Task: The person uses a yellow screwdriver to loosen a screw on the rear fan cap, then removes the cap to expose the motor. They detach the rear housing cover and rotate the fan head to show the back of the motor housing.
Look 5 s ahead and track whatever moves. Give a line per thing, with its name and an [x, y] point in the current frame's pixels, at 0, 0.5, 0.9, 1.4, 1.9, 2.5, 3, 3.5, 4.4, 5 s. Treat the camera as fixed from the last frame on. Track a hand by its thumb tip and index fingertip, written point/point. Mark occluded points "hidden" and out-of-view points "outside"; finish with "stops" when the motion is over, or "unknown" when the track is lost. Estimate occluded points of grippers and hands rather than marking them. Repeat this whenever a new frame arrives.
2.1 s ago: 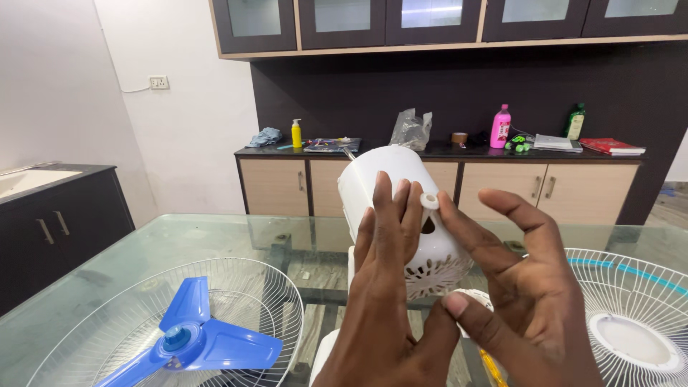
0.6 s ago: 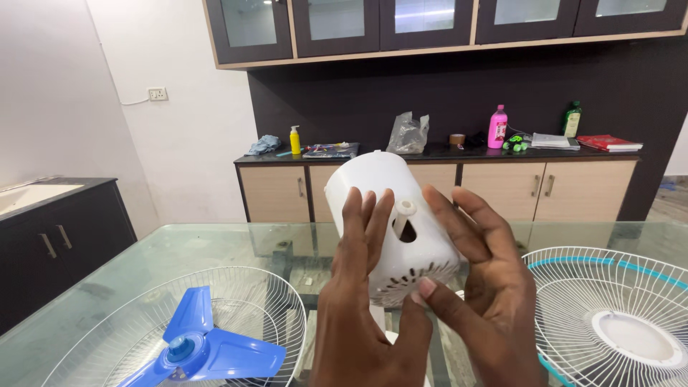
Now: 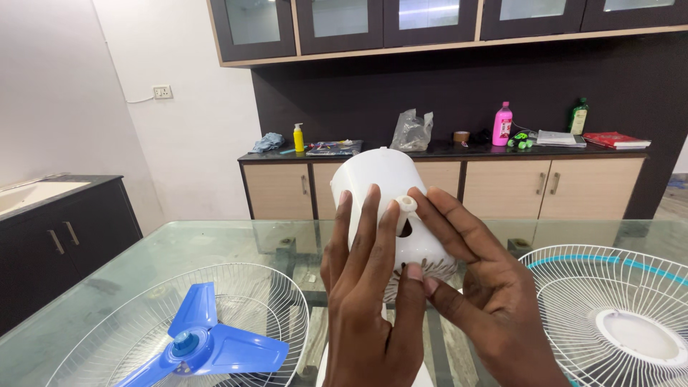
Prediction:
left hand: [407, 264]/[389, 207] [417, 265]/[379, 198] [413, 259]/[342, 199] [412, 257]/[367, 198] [416, 264]/[380, 205] [410, 264]/[380, 199] [415, 263]/[364, 200] [411, 262]/[355, 198] stops
right hand: [426, 279]/[436, 199] [427, 277]/[435, 206] [416, 290]/[438, 197] [420, 289]/[438, 200] [435, 293]/[452, 192] [428, 288]/[446, 198] [429, 294]/[442, 196] [421, 300]/[452, 188] [417, 295]/[449, 190] [420, 300]/[442, 199]

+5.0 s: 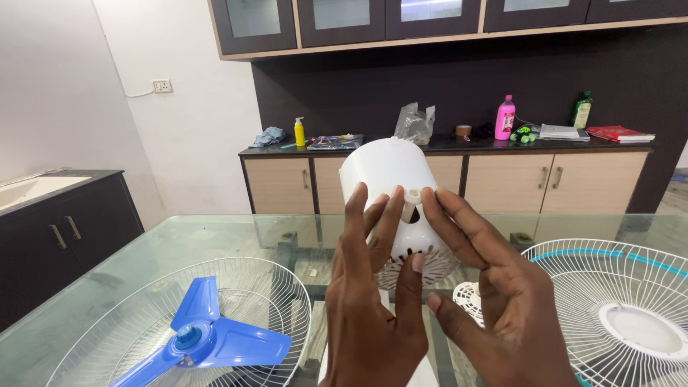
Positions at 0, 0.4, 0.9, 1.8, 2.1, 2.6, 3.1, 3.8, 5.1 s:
left hand: [415, 251]/[357, 188] [418, 253]/[360, 189] [412, 250]/[357, 189] [419, 260]/[370, 197] [419, 259]/[359, 200] [414, 249]/[355, 193] [419, 253]/[352, 198] [422, 255]/[345, 198] [418, 256]/[358, 201]
right hand: [425, 295]/[448, 193] [421, 292]/[453, 186] [423, 299]/[445, 195] [433, 292]/[455, 193] [428, 291]/[452, 191] [428, 295]/[447, 198] [425, 276]/[455, 184] [427, 281]/[464, 184] [424, 286]/[450, 191]

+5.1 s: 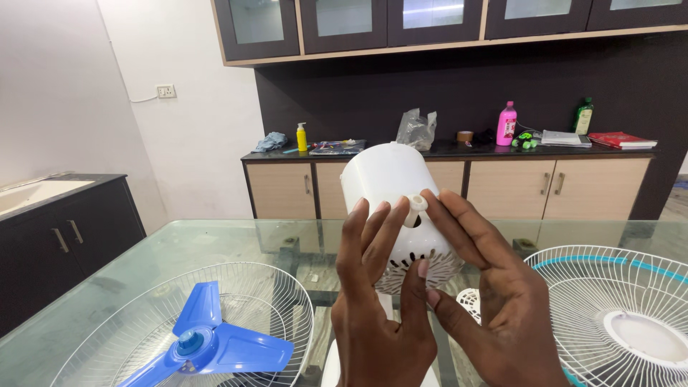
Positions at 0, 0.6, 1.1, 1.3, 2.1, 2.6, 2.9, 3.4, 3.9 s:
left hand: [418, 260]/[358, 205] [418, 259]/[343, 204] [414, 260]/[347, 204] [411, 255]/[351, 197] [414, 261]/[345, 204] [421, 261]/[355, 206] [422, 265]/[347, 210] [412, 259]/[359, 202] [420, 260]/[347, 213]
right hand: [423, 291]/[449, 195] [432, 285]/[461, 196] [420, 291]/[449, 197] [427, 292]/[446, 203] [423, 292]/[446, 199] [436, 286]/[464, 197] [424, 290]/[455, 196] [426, 299]/[443, 205] [421, 288]/[465, 194]

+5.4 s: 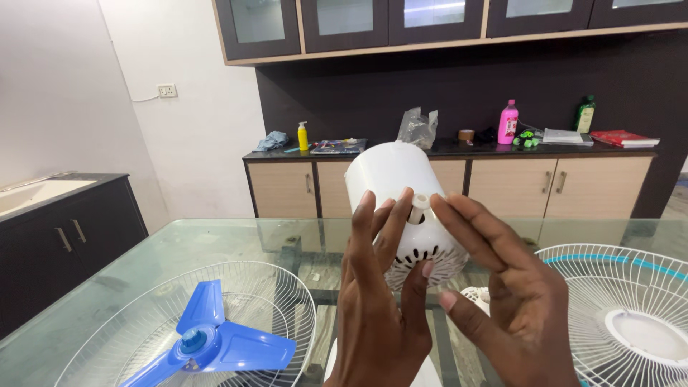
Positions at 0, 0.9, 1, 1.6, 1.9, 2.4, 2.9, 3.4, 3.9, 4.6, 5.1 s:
small white oscillation knob: [421, 202] [422, 202] [422, 205] [420, 203] [421, 204] [415, 204] [419, 204] [408, 205] [413, 205] stops
left hand: [423, 258]/[362, 198] [432, 268]/[347, 200] [426, 265]/[355, 204] [442, 274]/[361, 203] [435, 270]/[357, 208] [440, 270]/[355, 201] [434, 269]/[353, 211] [440, 271]/[352, 202] [433, 274]/[351, 215] [440, 275]/[355, 211] [446, 281]/[362, 207]
right hand: [439, 291]/[465, 202] [443, 292]/[466, 198] [440, 293]/[470, 195] [445, 292]/[460, 202] [428, 301]/[458, 195] [439, 302]/[452, 208] [420, 301]/[453, 196] [435, 292]/[453, 205] [417, 306]/[448, 198] [440, 297]/[472, 192] [426, 295]/[456, 199]

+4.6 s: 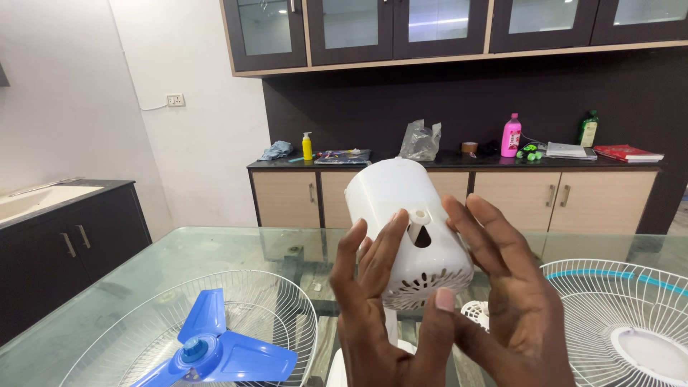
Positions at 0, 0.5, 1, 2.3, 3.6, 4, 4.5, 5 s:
left hand: [441, 287]/[357, 223] [447, 294]/[364, 219] [441, 291]/[365, 227] [434, 288]/[360, 231] [444, 292]/[364, 226] [454, 298]/[369, 222] [446, 290]/[360, 223] [460, 298]/[371, 216]
right hand: [440, 309]/[472, 205] [427, 307]/[456, 211] [425, 307]/[472, 203] [416, 317]/[457, 208] [428, 311]/[460, 209] [434, 307]/[459, 216] [420, 310]/[468, 204] [428, 301]/[455, 210]

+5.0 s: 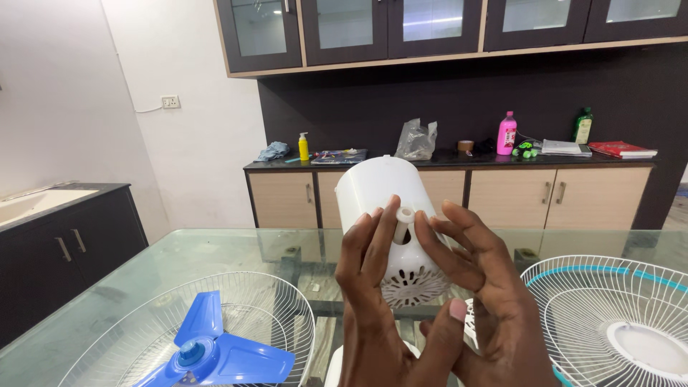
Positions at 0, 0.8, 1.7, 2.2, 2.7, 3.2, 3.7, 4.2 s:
right hand: [425, 301]/[451, 209] [424, 305]/[463, 202] [416, 308]/[464, 200] [444, 280]/[456, 207] [418, 305]/[466, 199] [443, 279]/[456, 206] [434, 287]/[470, 197] [430, 286]/[454, 206]

